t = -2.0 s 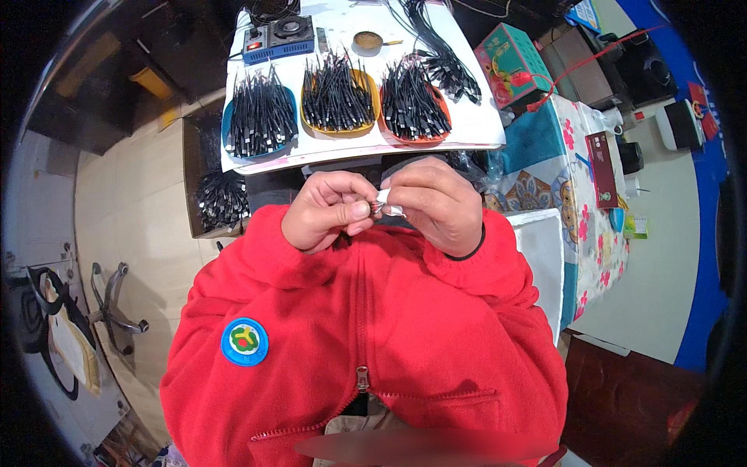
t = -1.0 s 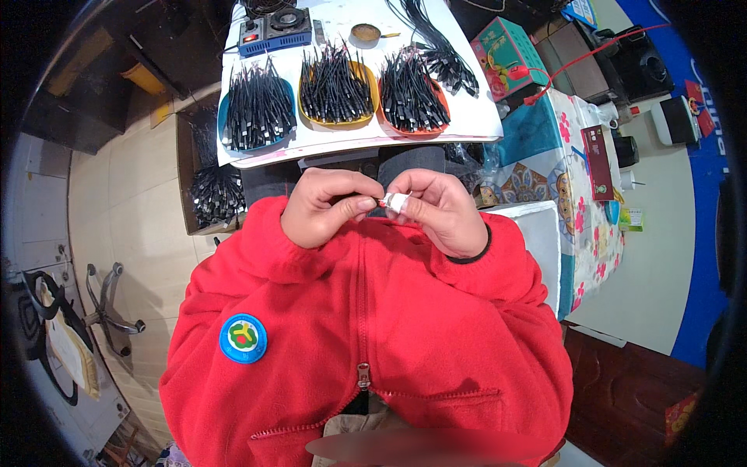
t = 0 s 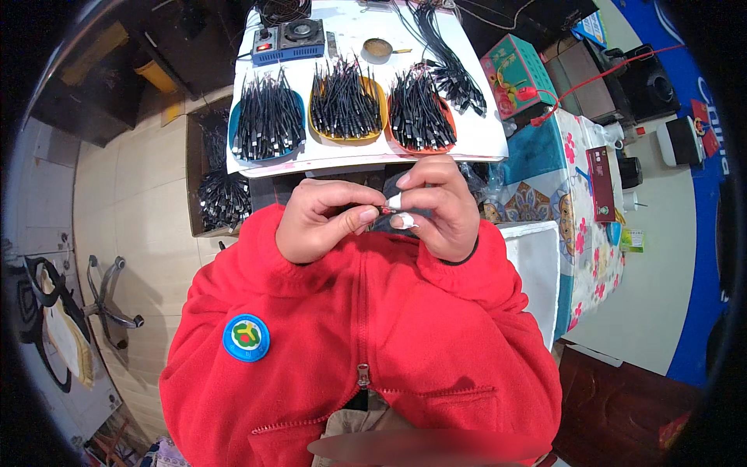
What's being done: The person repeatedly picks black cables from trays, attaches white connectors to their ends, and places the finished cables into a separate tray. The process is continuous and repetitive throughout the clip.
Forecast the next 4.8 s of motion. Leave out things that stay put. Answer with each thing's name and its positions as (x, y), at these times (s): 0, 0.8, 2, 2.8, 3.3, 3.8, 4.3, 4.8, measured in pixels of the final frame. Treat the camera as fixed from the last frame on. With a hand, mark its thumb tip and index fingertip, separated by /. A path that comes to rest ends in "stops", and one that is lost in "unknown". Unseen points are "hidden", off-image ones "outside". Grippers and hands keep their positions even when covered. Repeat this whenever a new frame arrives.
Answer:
black multi-head cable bundle: (384, 210) (396, 67) (344, 68) (287, 28) (286, 37) (286, 35) (366, 15) (584, 200)
left hand: (372, 213)/(383, 207) (368, 77)/(368, 63) (353, 46)/(353, 46) (287, 27)/(286, 24) (282, 36)/(279, 32) (280, 32)/(279, 34) (352, 17)/(354, 13) (551, 191)/(565, 141)
right hand: (395, 218)/(400, 202) (375, 194)/(366, 189) (344, 213)/(336, 211) (341, 213)/(337, 212) (341, 213)/(338, 210) (342, 213)/(338, 209) (358, 206)/(351, 201) (531, 240)/(532, 221)

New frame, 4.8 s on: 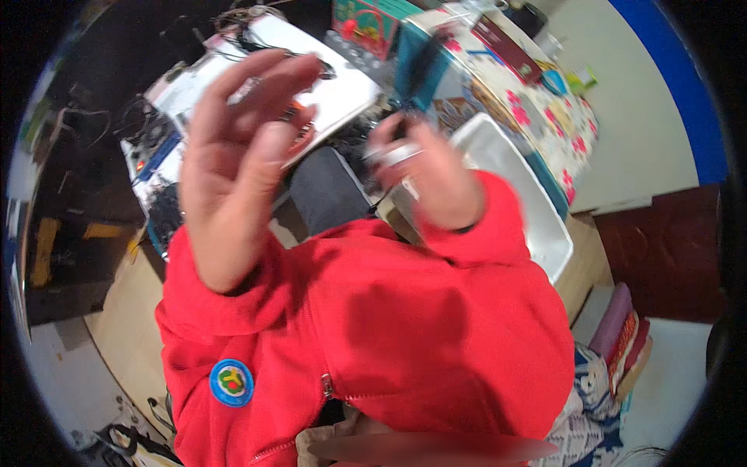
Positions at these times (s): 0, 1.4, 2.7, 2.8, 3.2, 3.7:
short black cable with silver plug: hidden (161, 198) (194, 220) (199, 219) (221, 227) (218, 199)
short black cable: hidden (222, 158) (212, 211) (214, 215) (212, 194) hidden
left hand: (275, 127)/(268, 68) (171, 197)/(167, 201) (176, 193)/(183, 184) (178, 196)/(184, 183) (202, 196)/(209, 183) (212, 203)/(226, 202)
right hand: (384, 162)/(374, 144) (222, 154)/(234, 147) (204, 195)/(207, 189) (207, 202)/(210, 196) (226, 206)/(229, 194) (226, 191)/(223, 184)

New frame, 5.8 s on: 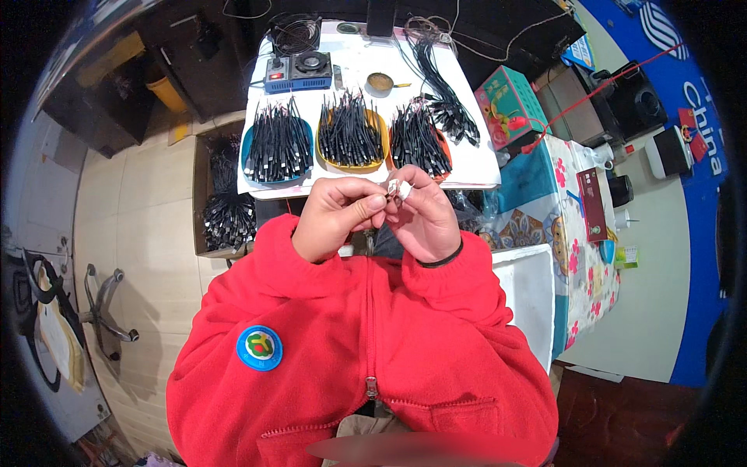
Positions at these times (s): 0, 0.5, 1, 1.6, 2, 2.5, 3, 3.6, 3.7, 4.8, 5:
left hand: (381, 200)/(391, 204) (379, 193)/(384, 190) (374, 189)/(382, 188) (378, 193)/(378, 191) (380, 196)/(379, 193) (382, 197)/(378, 189) (383, 198)/(393, 197) (382, 194)/(386, 182) (384, 196)/(388, 185) (385, 198)/(390, 195) (386, 199)/(390, 197)

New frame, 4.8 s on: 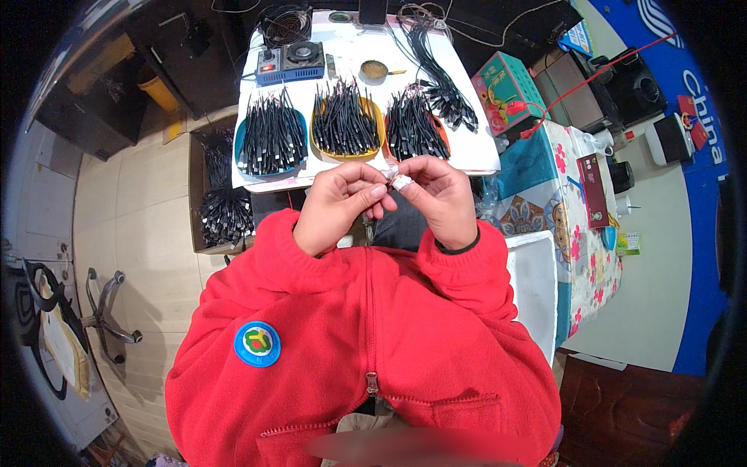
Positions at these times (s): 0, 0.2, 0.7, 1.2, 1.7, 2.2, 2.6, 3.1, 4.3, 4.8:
short black cable with silver plug: (388, 183) (388, 185) (393, 191) (371, 162) (364, 166) (386, 163) (396, 173) (397, 176) (372, 165) (382, 163)
short black cable: hidden hidden hidden (415, 128) (436, 132) (383, 185) (398, 174) (400, 174) hidden hidden
long black USB cable: hidden hidden hidden hidden hidden hidden hidden hidden (431, 69) (454, 107)
left hand: (382, 186)/(387, 183) (383, 188)/(387, 185) (386, 195)/(394, 193) (368, 163)/(374, 162) (366, 146)/(375, 144) (380, 159)/(388, 152) (388, 178)/(394, 168) (391, 178)/(398, 177) (370, 169)/(378, 173) (382, 137)/(396, 142)
right hand: (400, 182)/(398, 173) (401, 183)/(399, 172) (399, 180)/(389, 168) (420, 128)/(426, 124) (430, 124)/(431, 121) (389, 191)/(386, 183) (410, 179)/(410, 169) (409, 175)/(409, 166) (443, 85)/(451, 85) (462, 143)/(471, 141)

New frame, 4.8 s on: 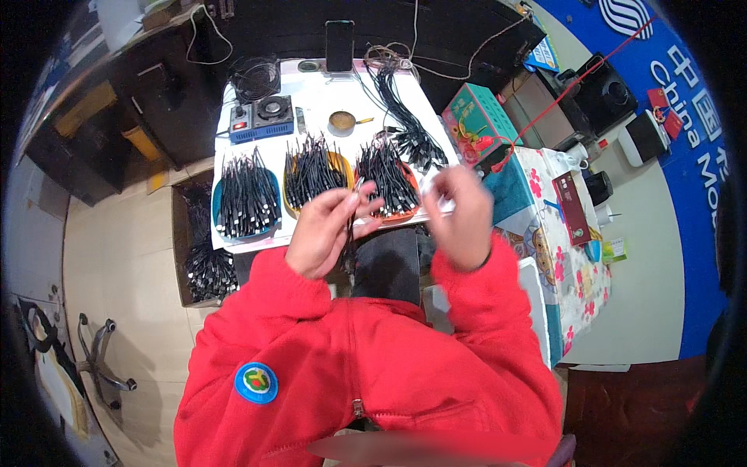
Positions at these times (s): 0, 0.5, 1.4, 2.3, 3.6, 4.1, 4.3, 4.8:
short black cable with silver plug: (351, 222) (321, 223) (323, 236) (352, 255) (360, 277) (359, 268) (358, 271) (361, 283)
long black USB cable: (418, 158) (356, 256) (377, 253) (354, 254) hidden hidden hidden hidden
left hand: (349, 195)/(364, 199) (317, 229)/(332, 231) (318, 244)/(328, 237) (344, 262)/(354, 257) (353, 280)/(365, 282) (353, 276)/(360, 278) (353, 277)/(360, 279) (356, 288)/(361, 295)
right hand: (428, 193)/(437, 190) (355, 246)/(349, 229) (356, 257)/(355, 249) (365, 263)/(368, 252) (367, 267)/(358, 249) (380, 249)/(374, 244) (366, 266)/(374, 270) (388, 283)/(380, 267)

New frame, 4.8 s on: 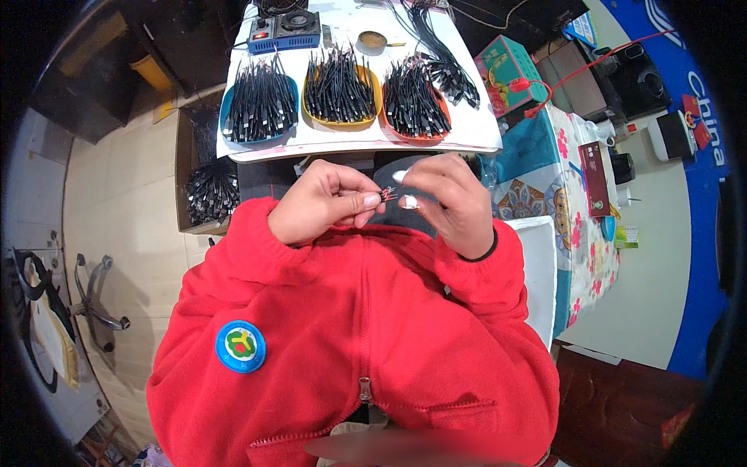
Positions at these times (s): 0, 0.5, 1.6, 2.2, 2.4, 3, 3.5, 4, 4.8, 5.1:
short black cable with silver plug: (384, 195) (391, 190) (393, 204) (391, 217) (384, 206) (387, 220) (389, 222) (389, 217) (398, 108) (396, 1)
left hand: (378, 200)/(382, 210) (371, 209)/(384, 187) (381, 208)/(388, 202) (380, 218)/(389, 214) (373, 204)/(382, 201) (371, 219)/(383, 213) (376, 221)/(386, 215) (378, 213)/(392, 211) (389, 102)/(395, 103) (390, 1)/outside
right hand: (414, 199)/(410, 176) (401, 195)/(399, 192) (404, 215)/(408, 201) (415, 216)/(417, 206) (428, 197)/(428, 176) (403, 216)/(396, 213) (402, 221)/(393, 222) (400, 219)/(406, 206) (393, 126)/(368, 105) (334, 136)/(289, 166)

